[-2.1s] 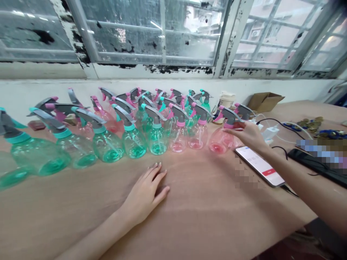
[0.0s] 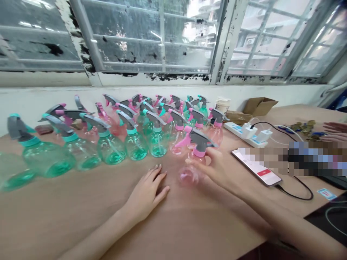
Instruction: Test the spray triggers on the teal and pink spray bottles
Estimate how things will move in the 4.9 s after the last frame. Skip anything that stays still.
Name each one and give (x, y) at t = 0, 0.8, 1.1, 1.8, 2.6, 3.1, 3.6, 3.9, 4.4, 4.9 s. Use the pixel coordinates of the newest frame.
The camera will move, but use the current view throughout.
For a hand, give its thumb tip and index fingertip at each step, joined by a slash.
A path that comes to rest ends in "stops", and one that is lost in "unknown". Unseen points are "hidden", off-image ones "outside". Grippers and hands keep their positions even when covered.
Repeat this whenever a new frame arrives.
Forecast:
pink spray bottle with grey head: (194, 160) (183, 165) (176, 161) (176, 158) (178, 160) stops
right hand: (188, 161)/(197, 162) (180, 161)/(168, 144) (176, 155)/(170, 150) (165, 152)/(161, 143) (166, 152)/(163, 146) (165, 153)/(168, 153) (167, 151)/(168, 150) (168, 151)/(164, 147) (166, 151)/(169, 151) (168, 151)/(166, 147)

